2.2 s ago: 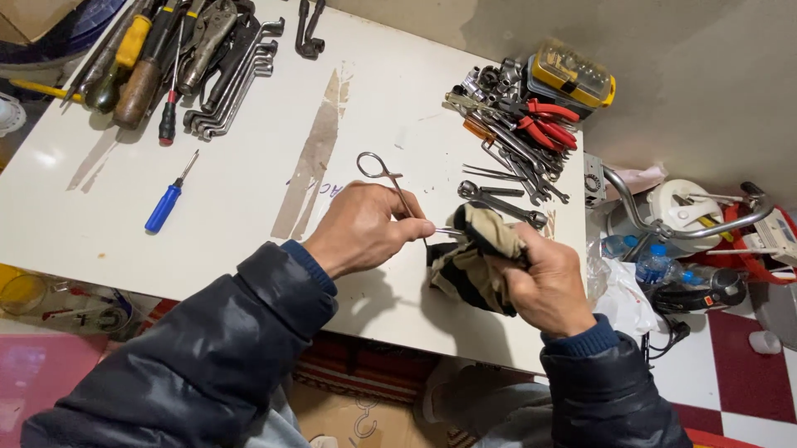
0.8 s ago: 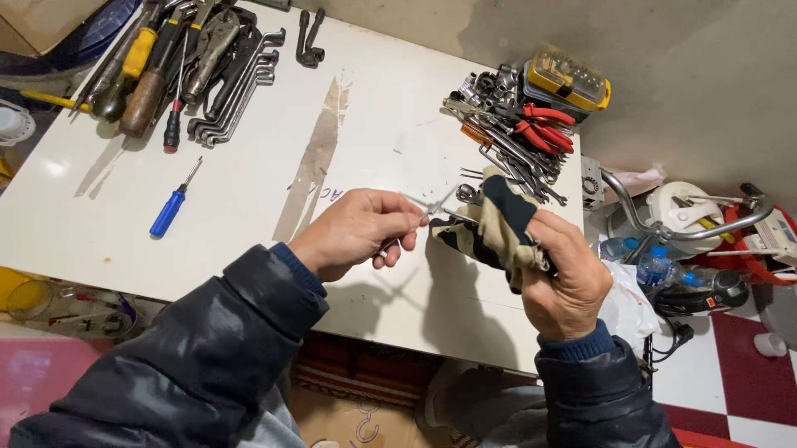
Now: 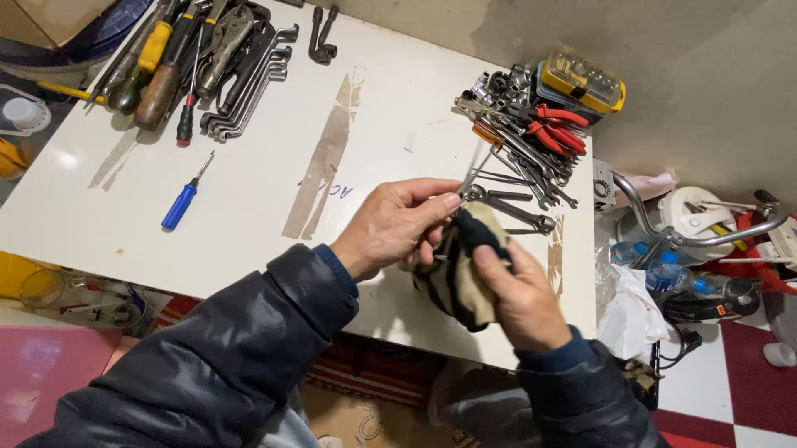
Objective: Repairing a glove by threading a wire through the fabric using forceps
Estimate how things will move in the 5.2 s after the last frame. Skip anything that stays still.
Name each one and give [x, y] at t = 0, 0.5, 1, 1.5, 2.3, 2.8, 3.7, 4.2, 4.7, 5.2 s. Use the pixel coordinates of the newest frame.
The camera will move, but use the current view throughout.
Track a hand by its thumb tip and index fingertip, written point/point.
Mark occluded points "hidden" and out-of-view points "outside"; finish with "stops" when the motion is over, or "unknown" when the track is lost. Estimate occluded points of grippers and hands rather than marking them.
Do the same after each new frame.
steel ring-handled forceps: [460, 197] [468, 214] [480, 216] [493, 215] [455, 194] [451, 192] [443, 184] [476, 200] [473, 213] [476, 195]
beige and black striped cloth: [463, 266] [468, 264] [480, 249] [503, 242] [439, 258] [498, 230] [523, 211] [482, 247] [494, 240] [496, 263]
left hand: [453, 200]/[465, 188] [458, 219]/[473, 203] [464, 236]/[463, 230] [463, 230]/[469, 247] [446, 219]/[451, 205] [438, 220]/[447, 210] [434, 219]/[440, 198] [448, 242]/[456, 231] [461, 249]/[470, 241] [454, 222]/[456, 226]
right hand: [491, 244]/[490, 236] [464, 225]/[465, 222] [470, 218]/[480, 213] [493, 204]/[503, 203] [454, 303]/[440, 278] [509, 240]/[519, 203] [540, 195]/[541, 178] [463, 215]/[477, 193] [478, 203]/[496, 191] [475, 243]/[477, 217]

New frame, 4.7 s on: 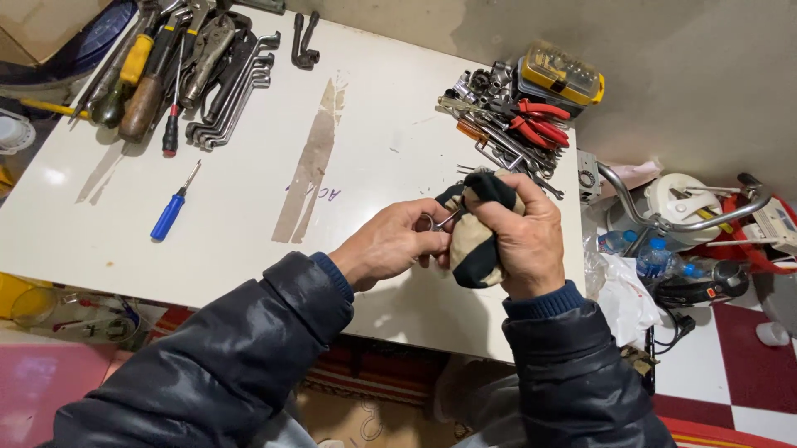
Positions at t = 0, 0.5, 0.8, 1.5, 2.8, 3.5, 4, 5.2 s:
steel ring-handled forceps: [457, 208] [459, 189] [458, 192] [441, 216] [468, 206] [471, 216] [479, 200] [476, 225]
beige and black striped cloth: [478, 233] [481, 255] [492, 221] [454, 248] [540, 200] [501, 221] [469, 224] [506, 204]
left hand: [447, 243]/[456, 235] [439, 216]/[442, 222] [440, 219]/[444, 218] [432, 236]/[439, 229] [442, 233]/[447, 233] [444, 228]/[439, 242] [455, 220]/[449, 228] [465, 228]/[460, 235]
right hand: [461, 197]/[478, 184] [460, 236]/[461, 211] [489, 192]/[499, 173] [446, 218]/[447, 202] [572, 165]/[585, 155] [531, 171]/[525, 176] [460, 244]/[457, 206] [485, 162]/[478, 176]

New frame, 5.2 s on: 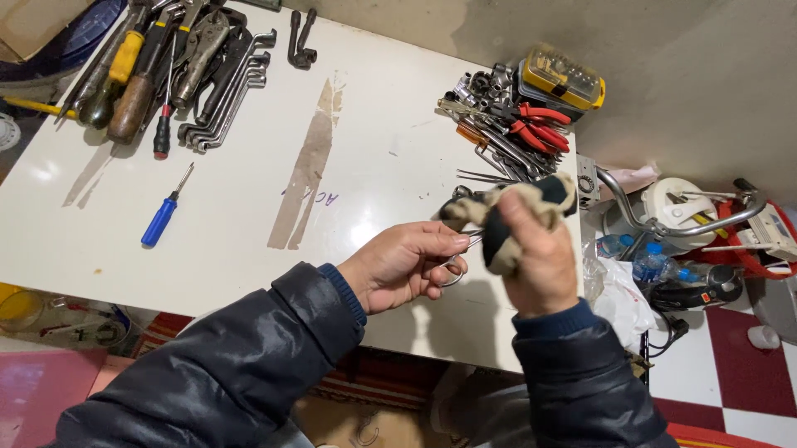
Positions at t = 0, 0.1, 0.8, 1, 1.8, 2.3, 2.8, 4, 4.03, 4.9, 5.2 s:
beige and black striped cloth: [511, 218] [531, 210] [516, 223] [530, 220] [525, 224] [534, 222] [525, 223] [539, 222] [543, 220] [521, 225] [504, 227]
left hand: [467, 239]/[462, 245] [463, 240]/[458, 246] [464, 239]/[457, 245] [465, 237]/[462, 239] [485, 246]/[479, 241] [465, 223]/[477, 264] [454, 212]/[474, 253] [453, 212]/[469, 256] [453, 212]/[469, 255] [467, 223]/[474, 256] [471, 220]/[474, 250]
right hand: [490, 174]/[482, 188] [551, 167]/[530, 182] [525, 190]/[508, 211] [541, 180]/[527, 203] [521, 193]/[513, 211] [530, 182]/[527, 190] [510, 196]/[508, 203] [546, 182]/[536, 190] [554, 181]/[541, 191] [530, 193]/[516, 210] [500, 198]/[487, 209]

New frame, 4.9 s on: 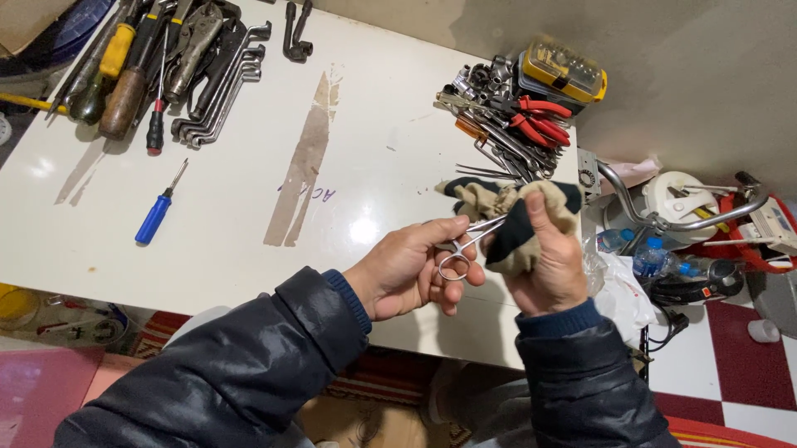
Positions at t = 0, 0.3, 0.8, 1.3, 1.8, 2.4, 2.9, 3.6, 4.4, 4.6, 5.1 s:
steel ring-handled forceps: [489, 227] [476, 229] [468, 189] [438, 158] [369, 132] [417, 154] [390, 138] [478, 198] [468, 209] [474, 202] [478, 218]
beige and black striped cloth: [521, 220] [503, 223] [505, 230] [526, 215] [516, 197] [417, 259] [461, 234] [477, 210] [467, 236] [492, 217] [495, 217]
left hand: [466, 218]/[473, 252] [470, 216]/[473, 246] [450, 188]/[465, 221] [414, 165]/[425, 189] [353, 138]/[364, 149] [404, 150]/[408, 176] [381, 143]/[387, 169] [462, 212]/[458, 241] [451, 198]/[450, 236] [451, 196]/[451, 236] [462, 207]/[460, 246]
right hand: [529, 188]/[515, 205] [499, 193]/[486, 205] [523, 195]/[479, 206] [542, 203]/[533, 210] [580, 229]/[590, 193] [425, 259]/[446, 235] [519, 198]/[513, 195] [473, 195]/[483, 183] [464, 199]/[476, 191] [501, 171]/[510, 169] [514, 171]/[527, 172]

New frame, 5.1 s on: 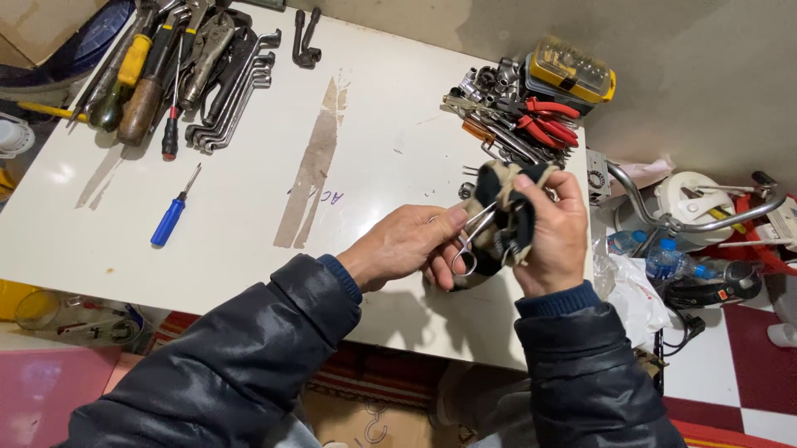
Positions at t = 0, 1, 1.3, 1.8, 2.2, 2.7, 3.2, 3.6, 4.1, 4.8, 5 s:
steel ring-handled forceps: [483, 219] [483, 203] [490, 211] [488, 210] [487, 211] [489, 214] [491, 212] [491, 211] [484, 218] [486, 223] [492, 220]
beige and black striped cloth: [501, 218] [468, 237] [509, 218] [498, 225] [499, 226] [509, 219] [501, 227] [524, 223] [498, 228] [500, 232] [510, 226]
left hand: [467, 208]/[466, 247] [450, 200]/[453, 234] [460, 205]/[456, 239] [470, 201]/[461, 237] [462, 205]/[457, 237] [462, 207]/[455, 239] [466, 201]/[458, 235] [460, 205]/[451, 237] [465, 215]/[453, 240] [460, 222]/[450, 246] [468, 207]/[461, 242]
right hand: [519, 172]/[533, 173] [480, 206]/[496, 197] [532, 175]/[543, 172] [515, 179]/[531, 170] [512, 185]/[523, 180] [530, 186]/[541, 177] [515, 185]/[529, 174] [556, 180]/[549, 188] [512, 189]/[526, 176] [527, 187]/[537, 184] [528, 187]/[538, 179]

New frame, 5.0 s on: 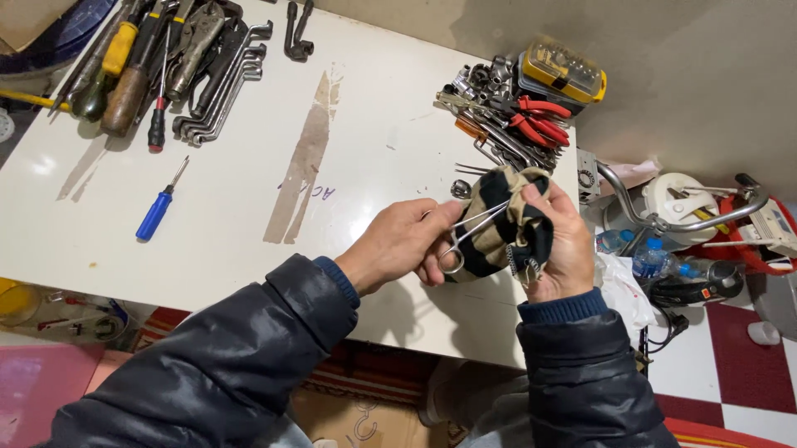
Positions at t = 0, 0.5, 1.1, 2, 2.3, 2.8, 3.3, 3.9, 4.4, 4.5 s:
steel ring-handled forceps: [484, 217] [480, 215] [483, 203] [472, 216] [483, 214] [490, 198] [501, 204] stops
beige and black striped cloth: [502, 223] [500, 221] [507, 223] [491, 219] [502, 220] [505, 220] [500, 217] [508, 212] [478, 225] [491, 218]
left hand: [461, 204]/[454, 238] [459, 198]/[463, 244] [464, 217]/[447, 237] [481, 246]/[447, 237] [456, 225]/[451, 210] [445, 205]/[450, 221] [458, 216]/[456, 235] [460, 215]/[457, 231] stops
right hand: [521, 184]/[530, 177] [524, 185]/[531, 175] [530, 183]/[521, 189] [504, 188]/[508, 177] [514, 186]/[521, 174] [517, 202]/[515, 201] [514, 191]/[519, 165] [523, 188]/[532, 161] [478, 202]/[491, 170] [505, 192]/[516, 166]

